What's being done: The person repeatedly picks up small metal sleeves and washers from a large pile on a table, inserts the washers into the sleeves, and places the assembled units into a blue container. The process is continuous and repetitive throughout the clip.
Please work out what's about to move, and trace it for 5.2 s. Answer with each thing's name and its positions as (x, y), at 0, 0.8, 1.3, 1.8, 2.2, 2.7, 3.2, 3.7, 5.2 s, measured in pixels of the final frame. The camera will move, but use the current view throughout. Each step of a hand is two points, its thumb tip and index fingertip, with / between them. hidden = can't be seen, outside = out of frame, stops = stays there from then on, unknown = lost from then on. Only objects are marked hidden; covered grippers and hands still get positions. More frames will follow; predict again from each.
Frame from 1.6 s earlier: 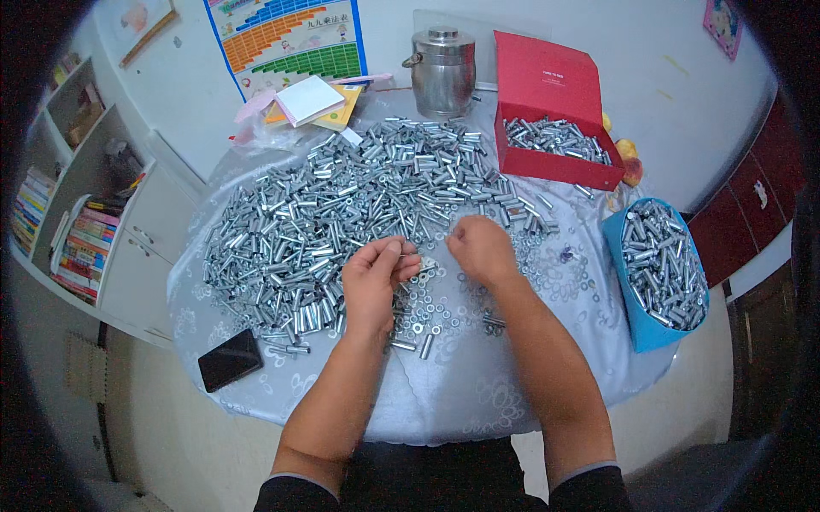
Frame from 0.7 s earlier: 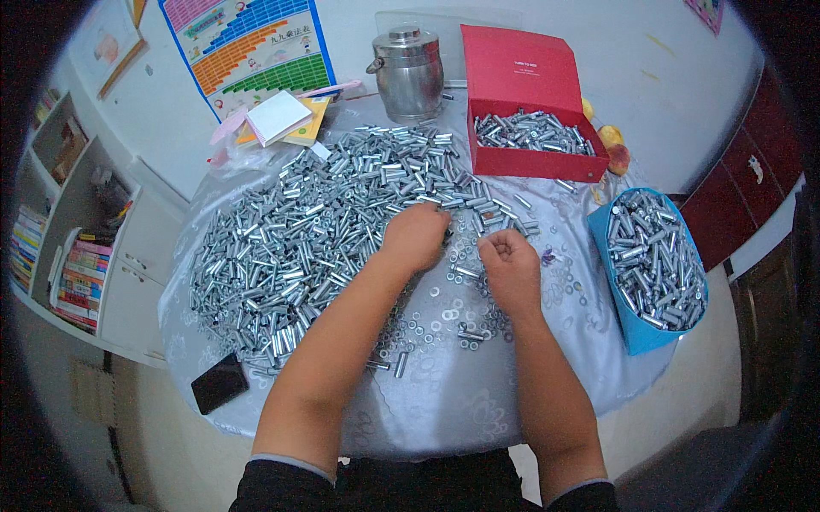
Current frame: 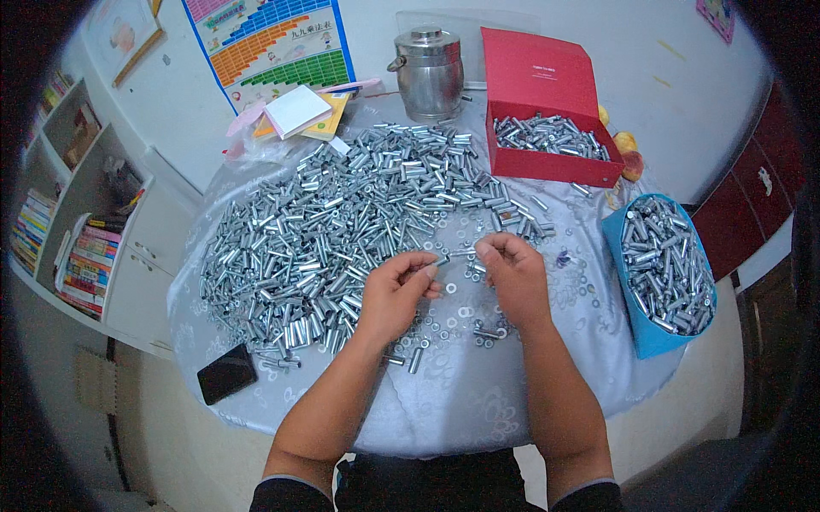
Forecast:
silver metal sleeve: (439, 261) (438, 272) (422, 259) (436, 270) (445, 278) (442, 276) (421, 259) (444, 272) (444, 265)
silver threaded bolt: (461, 253) (450, 278) (447, 273) (445, 269) (454, 274) (450, 271) (428, 248) (456, 267) (458, 258)
flat metal washer: hidden hidden (451, 285) (463, 261) (459, 269) (448, 269) (426, 252) (452, 268) hidden
left hand: (431, 270)/(436, 262) (415, 264)/(434, 261) (420, 267)/(426, 257) (431, 284)/(433, 267) (435, 290)/(441, 273) (436, 287)/(440, 271) (416, 272)/(416, 254) (433, 287)/(438, 271) (426, 274)/(433, 267)
right hand: (481, 248)/(478, 249) (454, 284)/(455, 276) (455, 292)/(458, 283) (465, 264)/(465, 260) (465, 261)/(460, 263) (457, 272)/(455, 266) (439, 313)/(440, 308) (467, 261)/(463, 260) (522, 245)/(522, 244)

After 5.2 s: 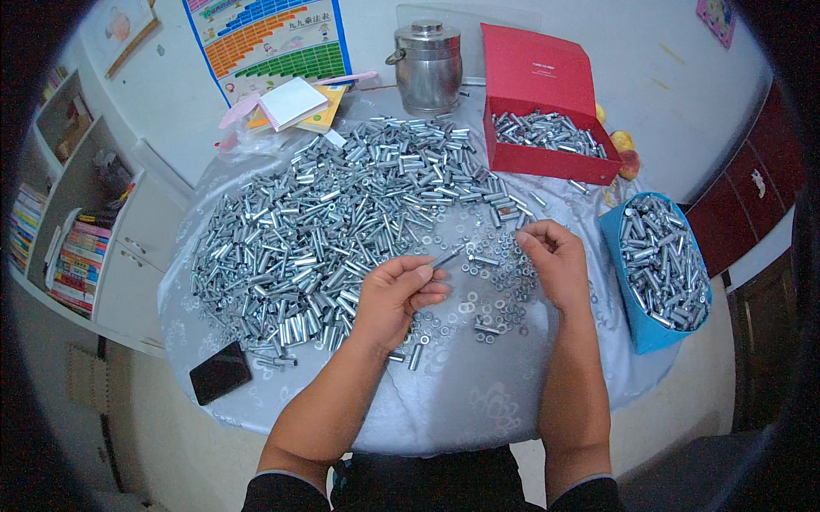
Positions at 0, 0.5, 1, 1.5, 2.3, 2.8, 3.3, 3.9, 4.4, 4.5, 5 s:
silver threaded bolt: (457, 252) (459, 252) (460, 253) (467, 261) stops
right hand: (521, 240)/(521, 239) (506, 280)/(506, 272) (492, 285)/(494, 275) (476, 268)/(475, 251) (476, 262)/(476, 266) (471, 266)/(474, 268) (473, 271)/(476, 277) (470, 264)/(470, 271) (469, 268)/(466, 258) (467, 275)/(464, 263) (470, 264)/(469, 260)

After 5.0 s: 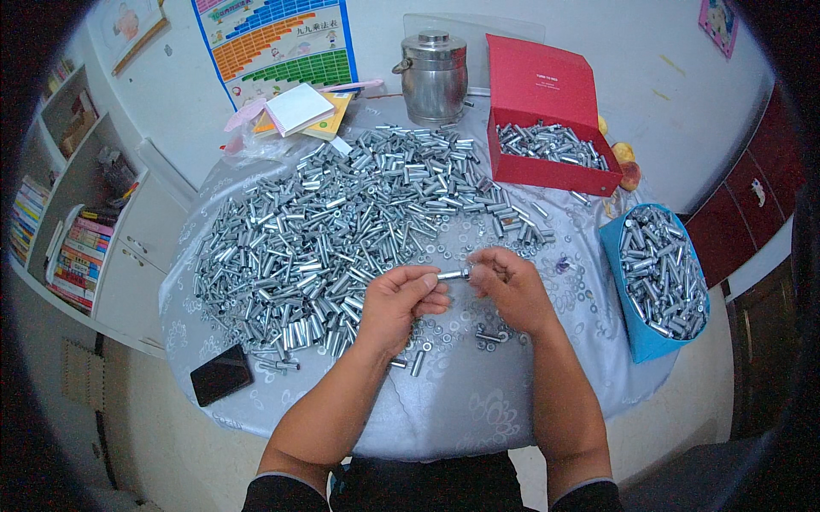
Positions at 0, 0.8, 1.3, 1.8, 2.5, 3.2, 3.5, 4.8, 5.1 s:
silver metal sleeve: (448, 275) (490, 289) (577, 315) (618, 326) (664, 321) (657, 317) hidden hidden hidden
silver threaded bolt: (465, 273) (507, 291) (591, 321) (626, 337) (664, 333) hidden hidden hidden hidden
small metal nut: (466, 273) (507, 291) (591, 321) (626, 337) (664, 333) hidden hidden hidden hidden
left hand: (430, 278)/(437, 272) (478, 295)/(485, 282) (566, 307)/(572, 304) (611, 318)/(614, 311) (624, 296)/(625, 292) (505, 289)/(510, 284) (556, 295)/(560, 290) (377, 266)/(377, 259) (460, 270)/(461, 255)
right hand: (473, 273)/(472, 269) (511, 297)/(512, 283) (582, 331)/(592, 314) (622, 344)/(627, 331) (660, 316)/(668, 311) (649, 314)/(666, 305) (650, 316)/(667, 307) (445, 291)/(447, 286) (509, 262)/(508, 263)

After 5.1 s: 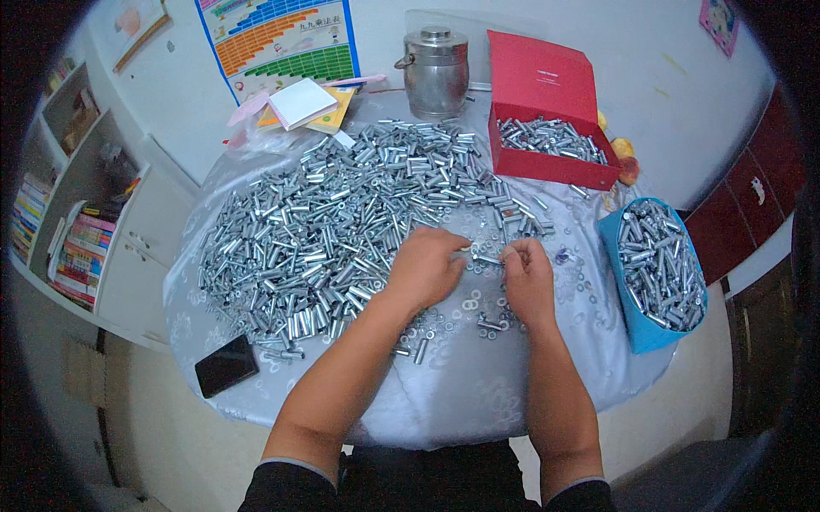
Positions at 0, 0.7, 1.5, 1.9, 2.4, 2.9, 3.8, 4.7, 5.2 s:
silver metal sleeve: hidden hidden hidden hidden (442, 255) (443, 263) (445, 277) (443, 263) (452, 276)
silver threaded bolt: hidden hidden hidden hidden (475, 252) (466, 261) (454, 284) (457, 256) (468, 272)
left hand: (461, 260)/(462, 246) (449, 252)/(447, 239) (440, 201)/(444, 194) (442, 224)/(445, 219) (434, 265)/(437, 254) (431, 270)/(438, 261) (430, 269)/(444, 269) (430, 271)/(433, 265) (435, 274)/(444, 271)
right hand: (509, 253)/(508, 254) (510, 249)/(511, 249) (503, 250)/(504, 251) (498, 254)/(498, 252) (494, 255)/(491, 255) (488, 261)/(486, 261) (461, 291)/(461, 284) (479, 297)/(480, 292) (483, 264)/(482, 265)

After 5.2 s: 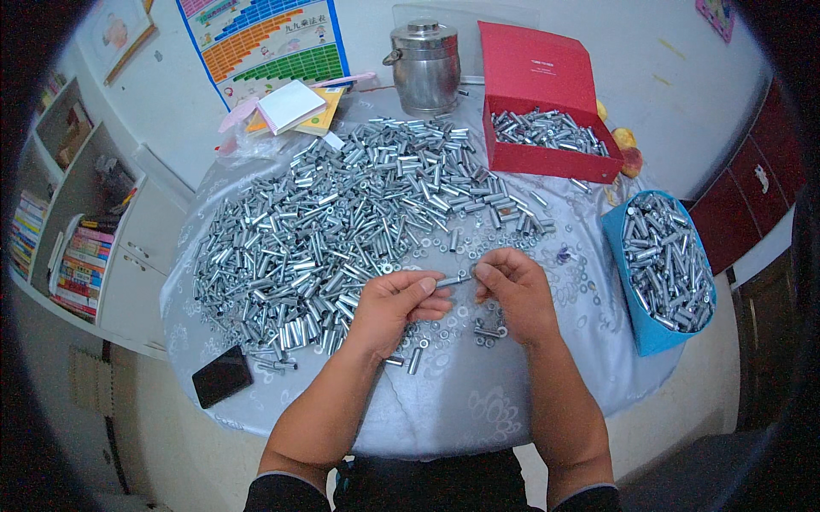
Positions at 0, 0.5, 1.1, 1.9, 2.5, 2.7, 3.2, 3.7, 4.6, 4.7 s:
silver metal sleeve: (447, 282) (444, 277) (412, 254) (439, 273) (439, 271) (439, 272) (432, 267) (439, 272) (444, 276) (445, 278)
silver threaded bolt: (464, 276) (461, 272) (427, 244) (456, 268) (452, 266) (453, 267) (450, 258) (456, 266) (461, 276) (462, 277)
flat metal washer: (471, 271) (461, 272) (422, 246) (452, 269) hidden hidden hidden hidden hidden hidden
left hand: (428, 280)/(439, 276) (425, 278)/(437, 278) (393, 258)/(407, 255) (419, 272)/(431, 271) (418, 273)/(432, 272) (417, 272)/(431, 272) (411, 268)/(425, 266) (420, 271)/(430, 271) (427, 275)/(435, 275) (426, 276)/(435, 275)
right hand: (479, 268)/(478, 270) (470, 274)/(467, 271) (442, 294)/(446, 283) (467, 261)/(462, 268) (459, 269)/(455, 266) (460, 270)/(456, 265) (465, 281)/(469, 272) (466, 269)/(463, 261) (465, 265)/(462, 276) (466, 270)/(466, 280)

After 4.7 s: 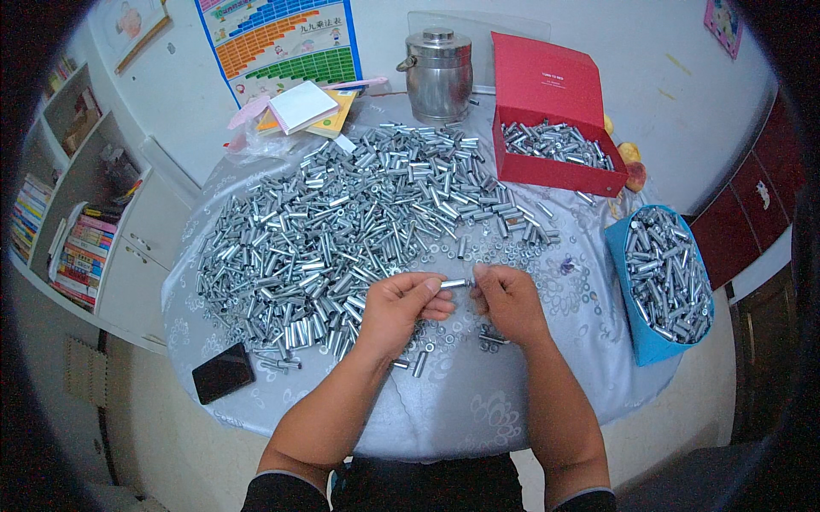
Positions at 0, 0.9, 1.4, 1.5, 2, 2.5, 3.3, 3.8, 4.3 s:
silver metal sleeve: (452, 283) (452, 282) (452, 282) (454, 281) (453, 283) (454, 280) (560, 315) (651, 317) hidden
silver threaded bolt: (469, 283) (469, 282) (469, 282) (469, 280) (468, 279) (470, 281) (574, 320) (655, 328) hidden
small metal nut: (470, 283) (469, 281) (469, 282) (470, 280) (468, 279) (470, 281) (574, 320) (655, 328) hidden
left hand: (435, 280)/(443, 280) (435, 279)/(443, 279) (434, 280)/(442, 279) (437, 281)/(443, 279) (439, 285)/(442, 273) (440, 286)/(442, 272) (547, 315)/(553, 304) (612, 305)/(617, 301) (580, 315)/(586, 313)
right hand: (473, 276)/(473, 286) (473, 273)/(471, 283) (475, 280)/(473, 285) (477, 278)/(475, 281) (468, 287)/(466, 275) (468, 291)/(467, 280) (564, 331)/(570, 314) (646, 332)/(656, 323) (659, 323)/(665, 323)

